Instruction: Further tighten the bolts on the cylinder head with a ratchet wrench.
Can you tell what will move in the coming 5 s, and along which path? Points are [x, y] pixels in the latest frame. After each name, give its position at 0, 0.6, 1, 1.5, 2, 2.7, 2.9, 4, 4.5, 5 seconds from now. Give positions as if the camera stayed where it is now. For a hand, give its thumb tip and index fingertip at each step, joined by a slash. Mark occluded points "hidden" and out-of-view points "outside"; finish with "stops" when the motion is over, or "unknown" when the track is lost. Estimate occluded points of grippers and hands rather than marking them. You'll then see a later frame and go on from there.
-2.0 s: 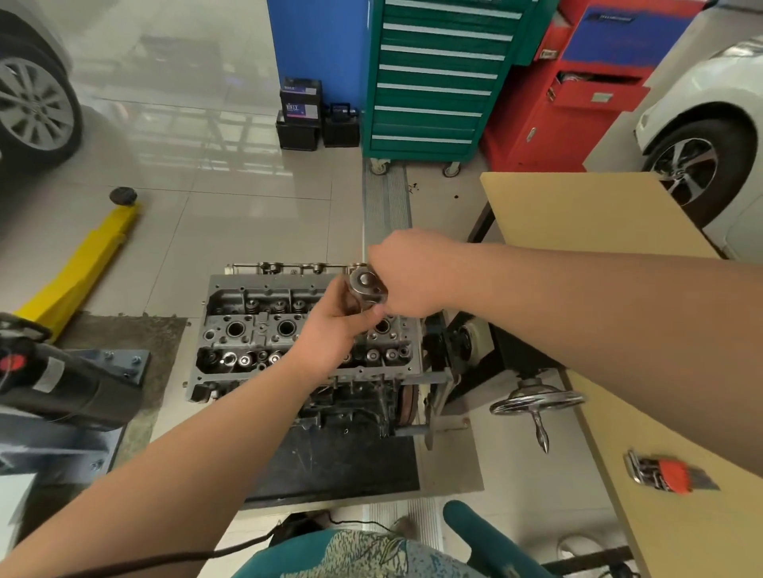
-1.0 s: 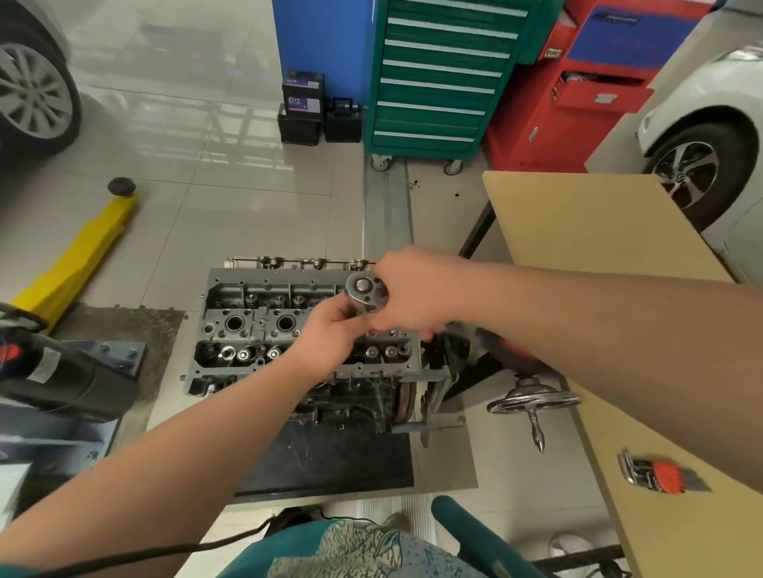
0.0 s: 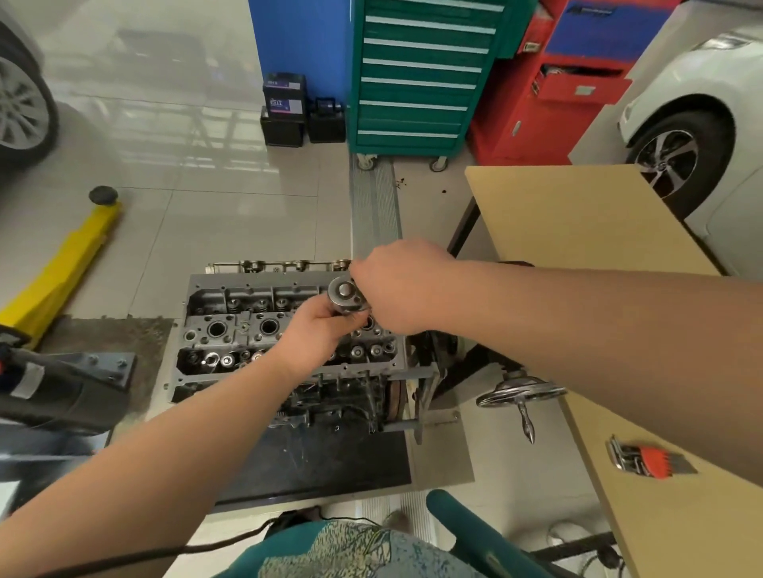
ratchet wrench with black and red handle: [427, 284] [407, 253] [427, 265] [363, 231] [351, 248] [379, 306] [380, 315] [361, 318] [346, 269] [293, 293]
left hand: [360, 312]/[373, 305] [371, 323]/[372, 325] [355, 320]/[366, 323] [306, 284]/[291, 304] [304, 308]/[312, 306] [295, 318]/[300, 319] [297, 323]/[304, 323] [285, 254]/[321, 290] [247, 234]/[301, 255] [200, 260]/[255, 278]
right hand: [373, 294]/[370, 285] [353, 318]/[353, 281] [332, 314]/[350, 283] [259, 270]/[284, 254] [260, 297]/[266, 266] [246, 312]/[290, 282] [244, 321]/[290, 292] [315, 316]/[349, 339] [251, 297]/[255, 273] [197, 322]/[199, 298]

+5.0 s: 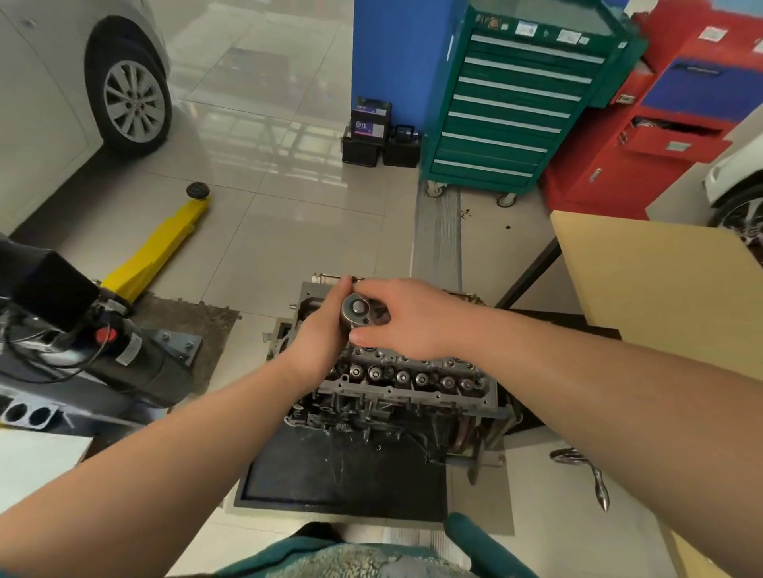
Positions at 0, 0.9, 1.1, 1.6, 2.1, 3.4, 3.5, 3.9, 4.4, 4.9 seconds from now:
ratchet wrench with black and red handle: [429, 321] [444, 295] [443, 305] [438, 300] [428, 288] [438, 312] [440, 310] [443, 370] [439, 372] [392, 412]
left hand: [350, 277]/[385, 299] [349, 262]/[379, 307] [353, 271]/[383, 309] [348, 273]/[378, 312] [342, 279]/[381, 292] [421, 273]/[383, 316] [419, 274]/[375, 318] [418, 305]/[370, 330] [403, 267]/[377, 316] [401, 298]/[371, 324]
right hand: [346, 334]/[347, 312] [356, 322]/[367, 307] [360, 330]/[366, 315] [358, 331]/[354, 310] [362, 332]/[352, 312] [417, 317]/[451, 338] [415, 317]/[455, 335] [428, 384]/[441, 390] [449, 409]/[431, 405] [390, 466]/[386, 460]

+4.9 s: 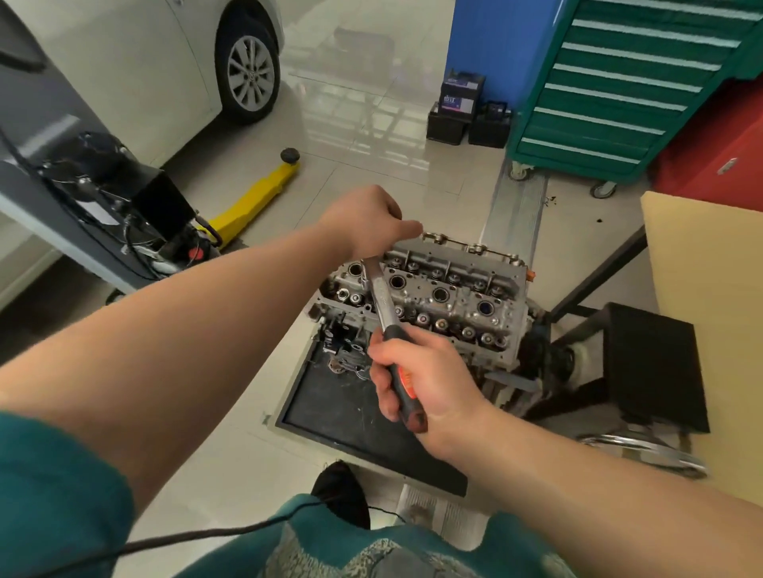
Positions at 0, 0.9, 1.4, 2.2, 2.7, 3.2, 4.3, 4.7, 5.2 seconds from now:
ratchet wrench with black and red handle: [387, 318] [402, 323] [369, 326] [456, 250] [399, 231] [389, 228] [376, 234] [384, 251] [329, 296]
left hand: [420, 224]/[387, 242] [391, 195]/[388, 234] [411, 195]/[379, 223] [369, 234]/[374, 273] [334, 226]/[325, 244] [331, 234]/[312, 245] [331, 171]/[335, 199] [366, 179]/[341, 216] [367, 207]/[338, 228]
right hand: [370, 354]/[370, 351] [391, 323]/[388, 353] [338, 331]/[354, 360] [360, 252]/[367, 235] [314, 229]/[318, 218] [306, 227]/[309, 214] [354, 229]/[393, 262] [359, 256]/[370, 279] [299, 301]/[301, 311]

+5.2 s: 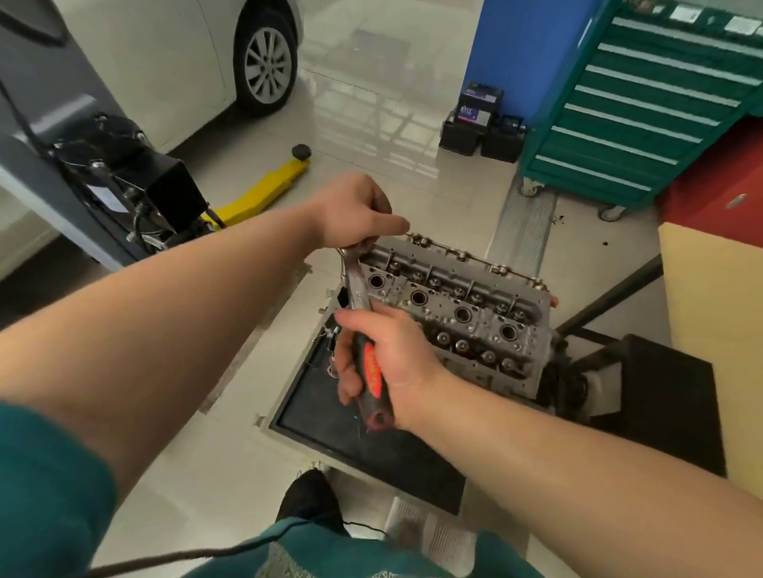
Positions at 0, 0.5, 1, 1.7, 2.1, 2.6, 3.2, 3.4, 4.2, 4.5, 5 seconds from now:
ratchet wrench with black and red handle: [361, 315] [383, 313] [415, 294] [420, 273] [409, 295] [402, 306] [395, 243] [400, 201] [403, 205] [408, 216] [419, 209]
left hand: [405, 223]/[373, 242] [363, 187]/[359, 227] [366, 191]/[374, 222] [355, 190]/[367, 216] [364, 197]/[365, 228] [373, 193]/[373, 231] [355, 298]/[355, 265] [351, 303]/[349, 278] [354, 295]/[360, 277] [351, 294]/[357, 276] [351, 288]/[357, 272]
right hand: [333, 319]/[334, 329] [359, 314]/[359, 334] [396, 288]/[401, 311] [399, 268]/[401, 296] [390, 289]/[398, 310] [383, 306]/[388, 319] [337, 238]/[345, 227] [351, 201]/[360, 188] [360, 200]/[367, 192] [368, 216]/[368, 200] [371, 209]/[373, 196]

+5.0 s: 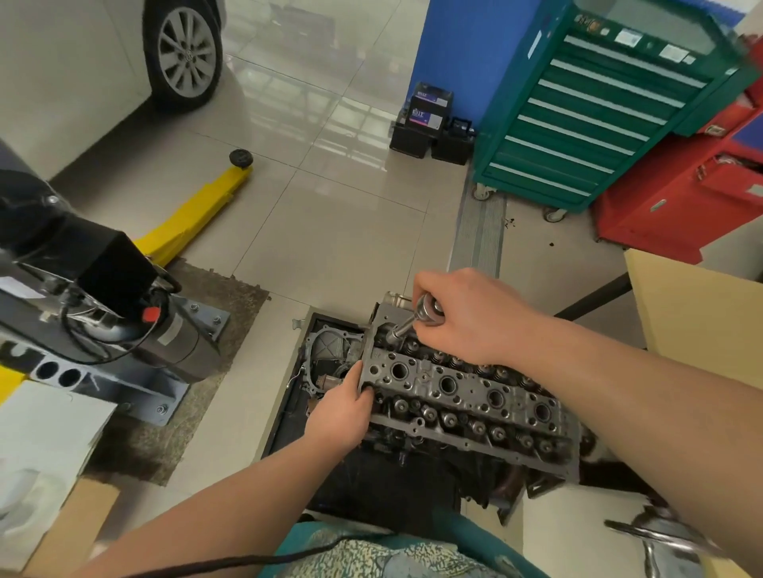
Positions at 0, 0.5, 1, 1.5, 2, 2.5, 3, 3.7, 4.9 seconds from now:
ratchet wrench with black and red handle: [479, 328] [467, 309] [485, 336] [471, 374] [481, 371] [462, 376] [475, 330] [483, 269] [506, 289]
left hand: [369, 381]/[368, 354] [368, 379]/[369, 353] [385, 356]/[355, 308] [414, 274]/[423, 282] [441, 278]/[432, 278] [398, 230]/[425, 280] [391, 268]/[417, 302] [401, 303]/[410, 314] [513, 290]/[439, 292]
right hand: [414, 323]/[417, 308] [407, 317]/[402, 303] [372, 297]/[397, 280] [424, 362]/[422, 326] [455, 357]/[462, 357] [436, 353]/[452, 357] [453, 331]/[451, 328] [451, 290]/[430, 287] [497, 285]/[515, 295]

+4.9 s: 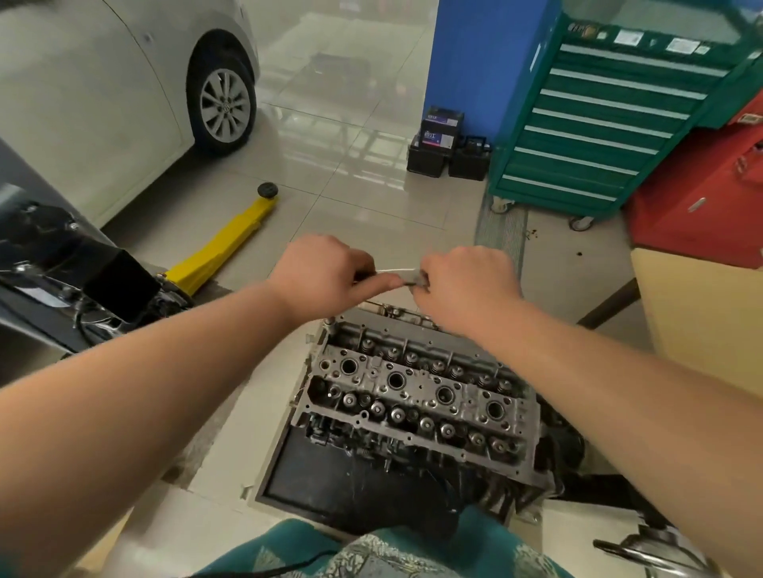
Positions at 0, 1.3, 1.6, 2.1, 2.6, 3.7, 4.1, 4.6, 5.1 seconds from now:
ratchet wrench with black and red handle: [417, 279] [403, 361] [405, 356] [374, 372] [421, 314] [435, 250] [482, 298] [485, 313] [479, 320]
left hand: [404, 276]/[356, 284] [353, 242]/[361, 279] [329, 235]/[352, 270] [345, 227]/[345, 271] [335, 275]/[352, 284] [351, 207]/[361, 228] [410, 265]/[412, 278] [406, 271]/[415, 287] [402, 275]/[408, 295]
right hand: [416, 276]/[435, 286] [397, 388]/[397, 393] [402, 387]/[395, 396] [363, 402]/[367, 411] [428, 329]/[438, 333] [414, 259]/[465, 272] [460, 303]/[508, 315] [465, 315]/[505, 330] [460, 322]/[498, 337]

